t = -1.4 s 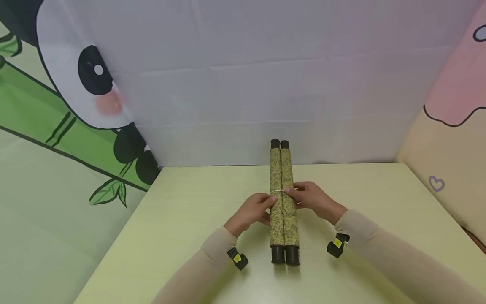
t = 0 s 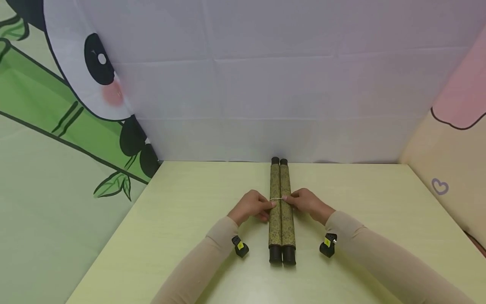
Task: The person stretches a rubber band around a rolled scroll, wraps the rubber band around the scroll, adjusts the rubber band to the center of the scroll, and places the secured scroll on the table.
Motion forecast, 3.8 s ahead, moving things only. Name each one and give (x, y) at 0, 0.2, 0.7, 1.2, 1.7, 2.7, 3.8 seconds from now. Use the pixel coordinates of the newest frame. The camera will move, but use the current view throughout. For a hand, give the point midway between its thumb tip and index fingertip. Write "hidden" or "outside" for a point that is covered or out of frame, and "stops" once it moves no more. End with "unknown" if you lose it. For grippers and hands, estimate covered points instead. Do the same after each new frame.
rolled green-gold scroll with black ends: (281, 208) (281, 208) (281, 209) (281, 209) (281, 209) (283, 203) (274, 183)
left hand: (268, 206) (268, 207) (268, 208) (264, 207) (275, 195) (276, 196) (269, 183)
right hand: (278, 201) (279, 202) (278, 202) (289, 199) (314, 208) (322, 199) (338, 194)

